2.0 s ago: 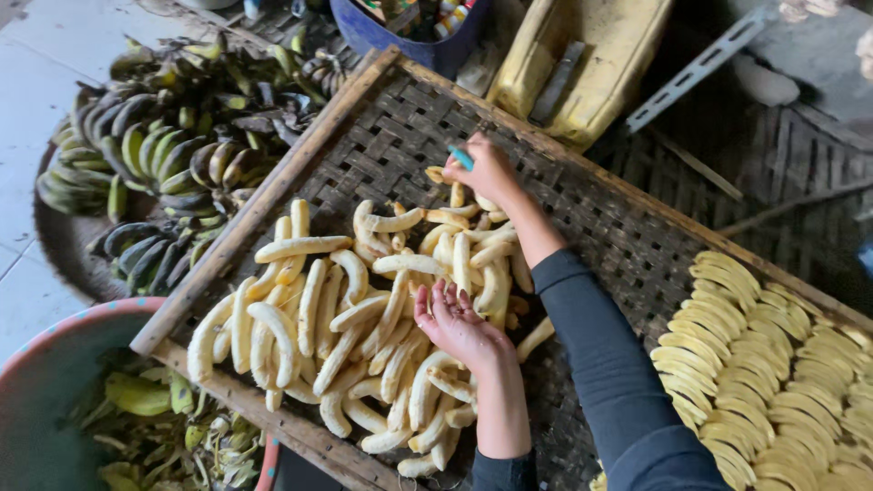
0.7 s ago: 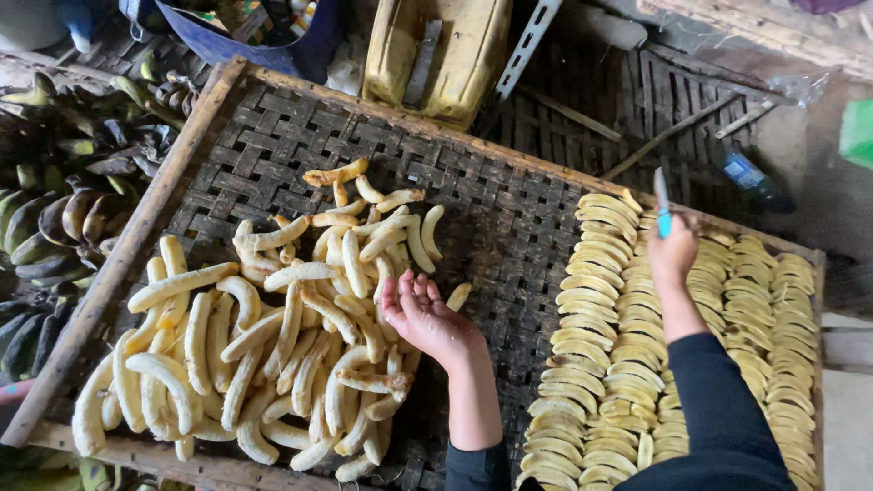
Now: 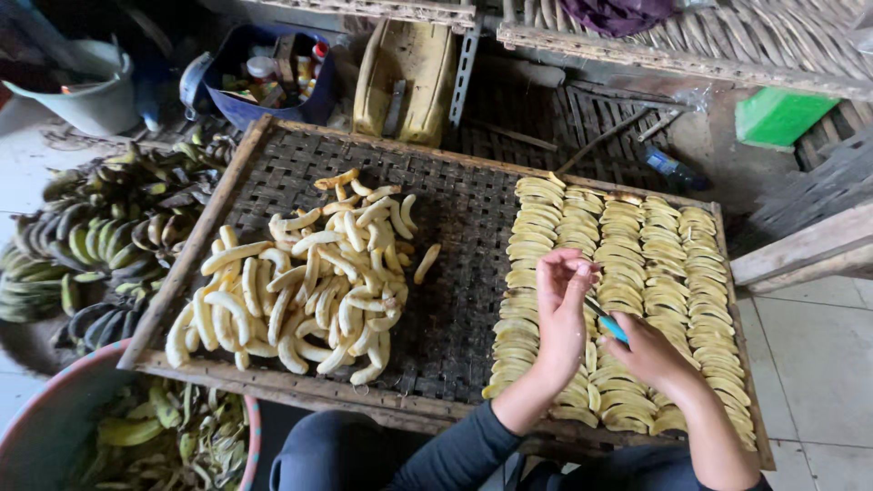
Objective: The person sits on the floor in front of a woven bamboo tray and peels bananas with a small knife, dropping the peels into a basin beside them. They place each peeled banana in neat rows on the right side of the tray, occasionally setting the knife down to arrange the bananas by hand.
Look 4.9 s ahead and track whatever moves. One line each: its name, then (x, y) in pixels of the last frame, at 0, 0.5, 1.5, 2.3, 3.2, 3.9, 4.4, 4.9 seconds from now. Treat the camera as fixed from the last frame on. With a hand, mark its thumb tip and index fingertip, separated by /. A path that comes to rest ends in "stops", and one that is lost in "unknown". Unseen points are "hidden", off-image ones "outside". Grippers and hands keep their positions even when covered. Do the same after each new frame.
small knife with turquoise handle: (606, 321) (522, 327) (510, 350) (482, 347) (415, 249) (418, 249) (421, 260) (460, 371)
small slim peeled banana: (427, 262) (427, 262) (427, 262) (427, 262) hidden (411, 263) (419, 304) (427, 352)
left hand: (584, 266)/(577, 250) (467, 314)/(460, 299) (437, 276)/(432, 260) (416, 372)/(412, 367) (405, 288)/(403, 282) (385, 295)/(385, 294) (388, 294)/(387, 290) (385, 306)/(416, 289)
right hand: (603, 338)/(611, 311) (526, 344)/(525, 328) (510, 368)/(508, 339) (457, 337)/(459, 337) (393, 253)/(423, 247) (400, 261)/(422, 240) (412, 267)/(434, 246) (440, 371)/(437, 362)

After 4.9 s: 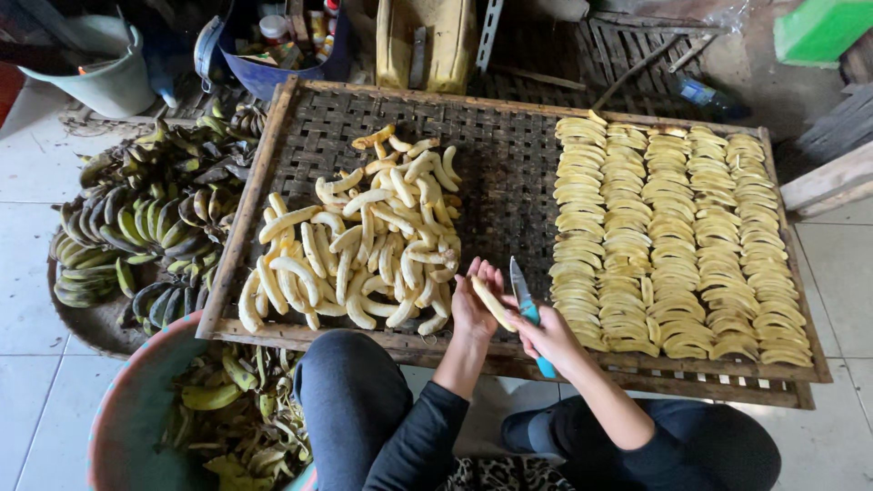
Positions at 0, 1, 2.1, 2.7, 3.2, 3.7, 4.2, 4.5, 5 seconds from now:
small knife with turquoise handle: (531, 316) (517, 334) hidden (548, 330) (458, 260) (462, 269) (462, 328) (460, 332) hidden
small slim peeled banana: (492, 303) (496, 291) (488, 313) (474, 323) (464, 318) (416, 293) stops
short peeled banana: hidden hidden hidden (430, 259) (430, 259) (431, 266) (429, 293) (427, 293) (443, 298)
left hand: (449, 263)/(477, 245) (461, 270)/(471, 273) (472, 288)/(482, 292) (471, 296)/(487, 290) (470, 297)/(469, 284) (393, 272)/(399, 257) (401, 277)/(413, 266) (398, 273)/(410, 265) (420, 278)/(432, 267)
right hand: (511, 318)/(506, 310) (525, 342)/(517, 311) (507, 325)/(495, 298) (490, 307)/(489, 286) (445, 262)/(450, 244) (432, 266)/(426, 271) (471, 338)/(460, 306) (469, 340)/(454, 309) (471, 320)/(459, 291)

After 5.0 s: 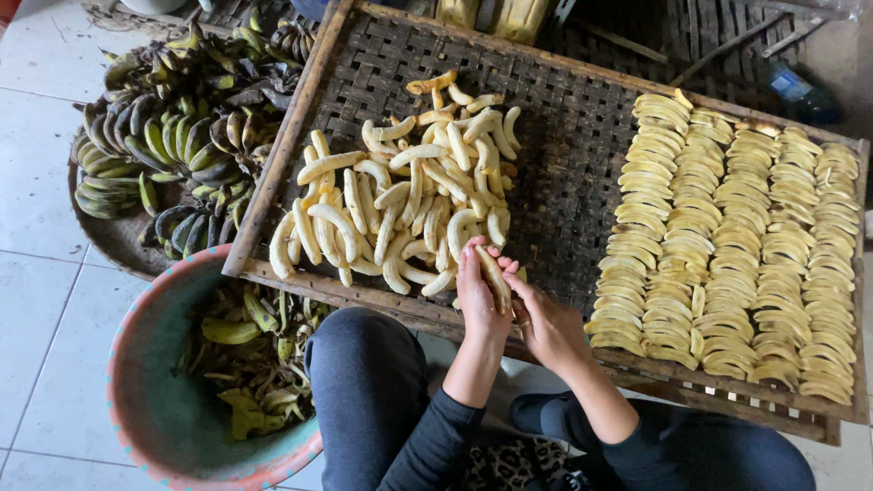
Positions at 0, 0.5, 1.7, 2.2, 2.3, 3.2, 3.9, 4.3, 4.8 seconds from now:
short peeled banana: (494, 278) (520, 298) (540, 296) (540, 296) (540, 296) (540, 296) (540, 296) hidden hidden
long thick peeled banana: hidden hidden hidden (497, 244) (490, 259) (484, 283) (508, 294) (525, 303) (533, 312)
left hand: (467, 250)/(481, 239) (503, 266)/(521, 260) (476, 262)/(472, 257) (472, 254)/(479, 246) (469, 244)/(477, 231) (449, 255)/(439, 230) (467, 243)/(483, 238) (494, 250)/(507, 251) (514, 265)/(536, 261)
right hand: (517, 304)/(511, 273) (532, 293)/(526, 266) (477, 237)/(477, 220) (509, 270)/(501, 249) (518, 299)/(505, 277) (529, 335)/(524, 303) (533, 319)/(528, 287) (531, 303)/(533, 272) (540, 292)/(538, 271)

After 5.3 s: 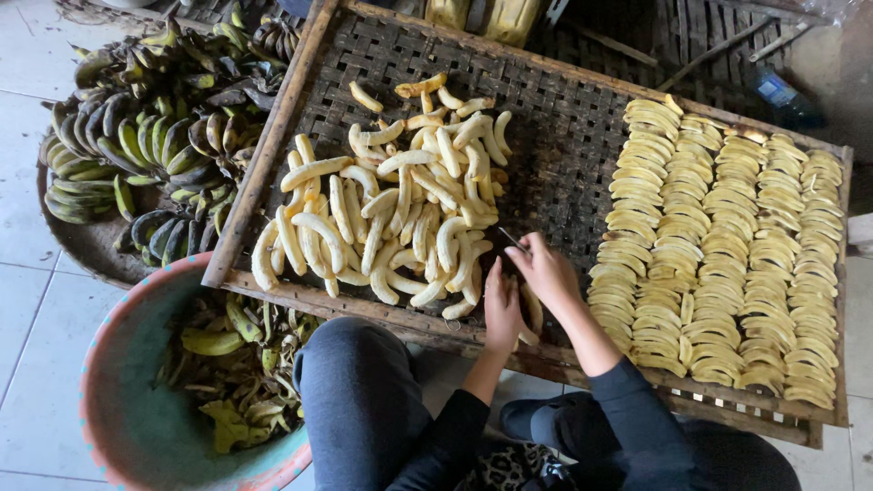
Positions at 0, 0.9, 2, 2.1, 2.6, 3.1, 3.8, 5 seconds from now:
small knife with turquoise handle: (514, 241) (535, 295) hidden hidden hidden (589, 299) hidden hidden
long peeled banana with yellow tip: hidden (491, 291) (512, 306) (516, 309) (532, 319) (519, 296) (537, 284) (537, 284)
pale curved peeled banana: hidden hidden hidden hidden hidden hidden (466, 277) (481, 296)
left hand: (513, 277)/(501, 251) (461, 259)/(464, 239) (482, 266)/(493, 249) (487, 269)/(499, 253) (511, 287)/(524, 277) (509, 264)/(517, 247) (442, 255)/(437, 243) (428, 276)/(447, 252)
right hand: (508, 245)/(521, 241) (523, 307)/(527, 288) (538, 339)/(536, 305) (540, 332)/(535, 301) (538, 311)/(537, 284) (527, 268)/(522, 246) (460, 280)/(469, 256) (532, 363)/(523, 325)

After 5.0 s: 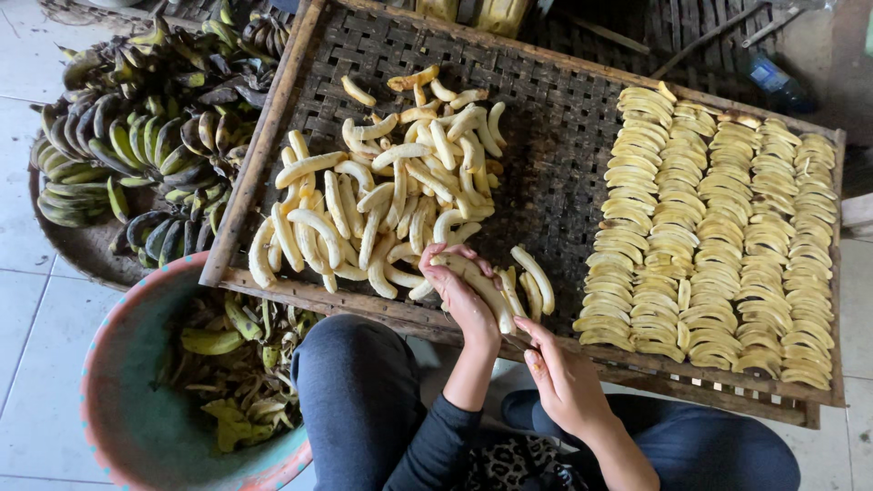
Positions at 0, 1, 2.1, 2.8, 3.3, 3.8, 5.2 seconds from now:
small knife with turquoise handle: hidden hidden hidden hidden (536, 291) (597, 324) hidden
pale curved peeled banana: (479, 286) (497, 310) (530, 308) hidden hidden hidden hidden
curved peeled banana with brown tip: (445, 225) (445, 225) (445, 225) (440, 231) (477, 261) (490, 274) (510, 298)
left hand: (426, 268)/(444, 245) (440, 262)/(462, 259) (509, 268)/(528, 263) (524, 265)/(513, 250) (449, 252)/(451, 225) (455, 258)/(465, 236) (459, 261)/(479, 253)
right hand: (531, 351)/(521, 315) (529, 330)/(522, 302) (539, 290)/(536, 267) (423, 249)/(439, 216) (510, 270)/(490, 278) (606, 304)/(595, 292) (534, 320)/(526, 285)

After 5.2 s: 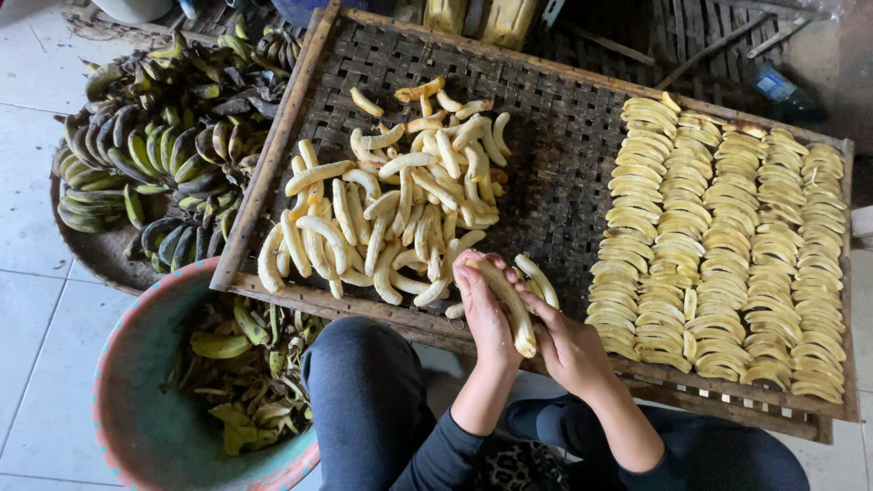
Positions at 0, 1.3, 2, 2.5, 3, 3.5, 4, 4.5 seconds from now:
small knife with turquoise handle: hidden (617, 292) (547, 246) (548, 234) (599, 329) (590, 335) hidden hidden
curved peeled banana with brown tip: (509, 303) (535, 284) hidden hidden hidden hidden hidden hidden
long yellowish peeled banana: (473, 295) (473, 295) (497, 282) (516, 271) (542, 280) (545, 295) (579, 310) (558, 309)
left hand: (462, 268)/(482, 260) (527, 250)/(537, 239) (486, 300)/(484, 255) (509, 270)/(503, 241) (516, 273)/(534, 247) (512, 297)/(538, 258) (537, 309)/(577, 265) (509, 265)/(528, 266)
right hand: (537, 326)/(529, 291) (556, 269)/(554, 228) (555, 254)/(561, 215) (542, 243)/(538, 238) (589, 333)/(582, 314) (603, 347)/(592, 311) (603, 325)/(601, 299) (587, 324)/(576, 293)

